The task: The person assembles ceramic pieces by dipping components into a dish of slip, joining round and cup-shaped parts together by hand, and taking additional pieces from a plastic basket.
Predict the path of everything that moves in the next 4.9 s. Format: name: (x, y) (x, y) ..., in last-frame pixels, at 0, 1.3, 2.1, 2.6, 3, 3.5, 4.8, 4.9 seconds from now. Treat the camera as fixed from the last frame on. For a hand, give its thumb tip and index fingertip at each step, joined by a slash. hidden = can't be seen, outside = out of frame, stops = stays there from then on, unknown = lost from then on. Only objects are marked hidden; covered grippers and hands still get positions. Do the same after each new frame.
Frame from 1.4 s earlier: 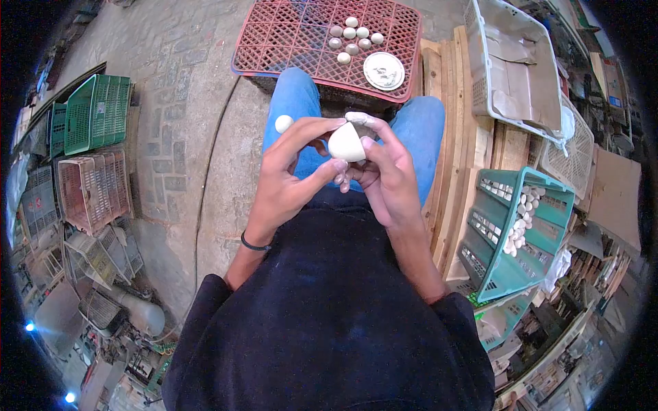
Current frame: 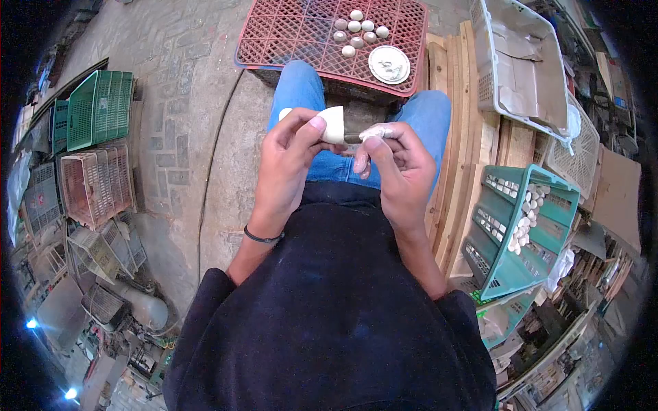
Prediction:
white dome-shaped ceramic piece: (330, 124) (338, 136) (342, 135) (342, 136) (339, 132) (337, 128) stops
left hand: (318, 116)/(331, 119) (325, 122)/(326, 126) (329, 125)/(327, 125) (339, 133)/(336, 117) (338, 134)/(331, 115) (335, 133)/(326, 112) stops
right hand: (369, 137)/(366, 134) (353, 141)/(348, 128) (362, 139)/(364, 138) (361, 129)/(364, 124) (358, 130)/(357, 126) (362, 127)/(358, 120) (358, 121)/(353, 114) (359, 121)/(354, 117)

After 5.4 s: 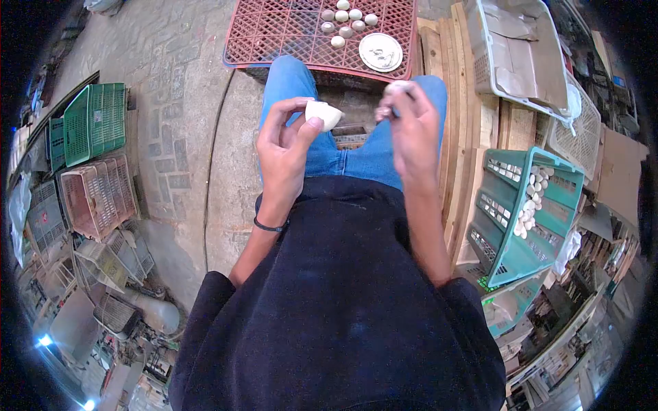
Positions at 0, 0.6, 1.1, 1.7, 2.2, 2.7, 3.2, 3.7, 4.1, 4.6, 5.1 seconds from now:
white dome-shaped ceramic piece: (322, 115) (315, 97) (334, 78) (342, 35) (325, 41) (320, 42) stops
white dome-shaped ceramic piece: (276, 113) (276, 113) (276, 113) (276, 113) (276, 113) (276, 113) (276, 113) (282, 93) (332, 89) (336, 113) (343, 102)
left hand: (315, 118)/(307, 101) (305, 91)/(313, 83) (317, 64)/(333, 67) (345, 44)/(335, 31) (326, 43)/(318, 35) (239, 67)/(240, 70) (279, 121)/(262, 103) (286, 99)/(281, 86) (327, 96)/(330, 69) (314, 102)/(329, 92) (351, 131)/(347, 78)
right hand: (393, 86)/(388, 89) (425, 82)/(437, 73) (422, 77)/(436, 72) (421, 73)/(433, 75) (423, 70)/(432, 73) (413, 70)/(418, 71) (382, 52)/(382, 49) (383, 59)/(383, 63) (394, 116)/(398, 93) (343, 145)/(376, 82) (356, 128)/(372, 72)

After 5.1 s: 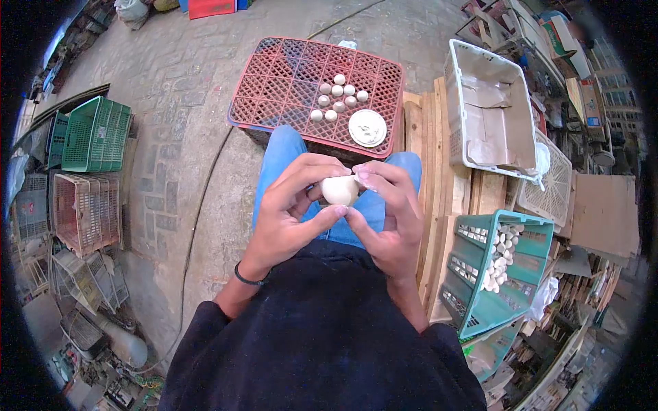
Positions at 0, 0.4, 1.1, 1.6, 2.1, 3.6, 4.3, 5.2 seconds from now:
white dome-shaped ceramic piece: (339, 190) (335, 185) (333, 182) (327, 183) (324, 184) (329, 186) (323, 181) (322, 178)
left hand: (343, 211)/(344, 173) (339, 205)/(338, 170) (336, 203)/(329, 170) (329, 201)/(324, 169) (330, 202)/(330, 171) (337, 204)/(328, 172) (330, 199)/(319, 168) (327, 197)/(319, 171)
right hand: (346, 209)/(362, 172) (344, 206)/(342, 179) (344, 207)/(330, 183) (337, 210)/(325, 186) (344, 208)/(341, 167) (351, 188)/(347, 173) (337, 202)/(330, 176) (337, 199)/(330, 173)

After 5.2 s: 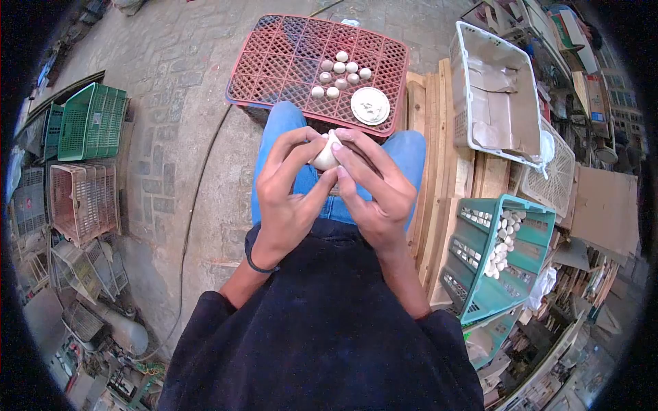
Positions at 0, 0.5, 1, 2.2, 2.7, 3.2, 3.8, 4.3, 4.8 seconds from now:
white dome-shaped ceramic piece: (326, 152) (325, 154) (319, 151) (314, 156) (315, 159) (326, 165) (318, 166) (304, 169) (303, 170)
left hand: (331, 171)/(323, 143) (329, 174)/(320, 142) (322, 172)/(313, 140) (322, 178)/(316, 139) (326, 181)/(318, 144) (332, 184)/(318, 142) (329, 190)/(316, 151) (319, 191)/(310, 152) (318, 189)/(309, 153)
right hand: (343, 173)/(336, 144) (338, 173)/(341, 139) (329, 183)/(322, 157) (340, 189)/(342, 151) (342, 186)/(340, 156) (338, 177)/(362, 123) (352, 176)/(355, 142) (339, 183)/(322, 158) (347, 192)/(318, 171)

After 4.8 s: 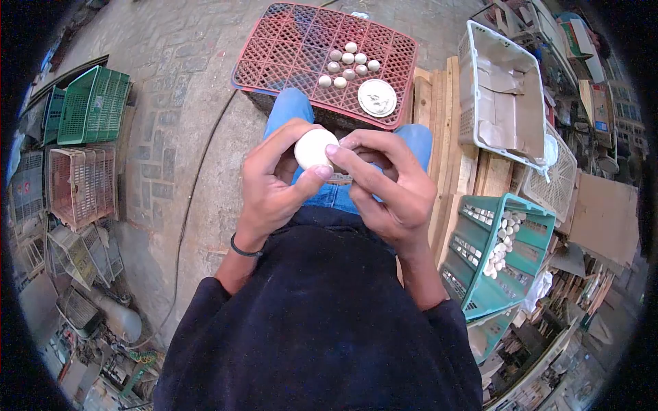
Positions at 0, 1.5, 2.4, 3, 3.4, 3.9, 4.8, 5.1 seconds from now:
white dome-shaped ceramic piece: (317, 150) (288, 114) (293, 110) (321, 112) (334, 115) (332, 112) (333, 118) (328, 117)
left hand: (331, 170)/(323, 133) (296, 116)/(292, 106) (300, 111)/(295, 101) (324, 129)/(320, 98) (338, 141)/(339, 102) (340, 137)/(336, 97) (336, 139)/(332, 104) (334, 139)/(329, 104)
right hand: (360, 176)/(334, 150) (382, 123)/(381, 128) (381, 88)/(380, 90) (335, 141)/(344, 95) (343, 146)/(350, 104) (354, 137)/(354, 101) (350, 142)/(350, 110) (344, 148)/(343, 123)

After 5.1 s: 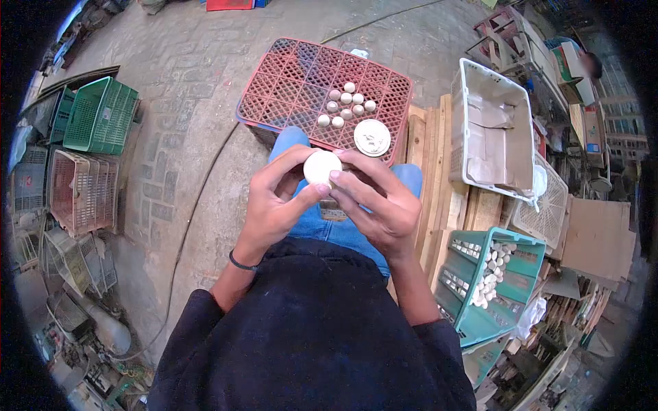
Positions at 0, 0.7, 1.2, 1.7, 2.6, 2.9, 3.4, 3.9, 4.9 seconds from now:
white dome-shaped ceramic piece: (323, 169) (325, 174) (325, 176) (321, 175) (286, 206) (290, 188) (289, 165) (297, 171) (308, 231)
left hand: (328, 188)/(324, 157) (330, 198)/(325, 161) (330, 200)/(323, 161) (329, 199)/(318, 157) (300, 228)/(284, 193) (301, 205)/(292, 181) (296, 173)/(289, 161) (304, 179)/(296, 166) (312, 246)/(311, 222)
right hand: (335, 195)/(335, 175) (333, 195)/(344, 182) (334, 198)/(344, 182) (333, 188)/(345, 172) (356, 191)/(354, 199) (364, 183)/(362, 190) (372, 136)/(374, 132) (377, 135)/(379, 135) (335, 239)/(333, 232)

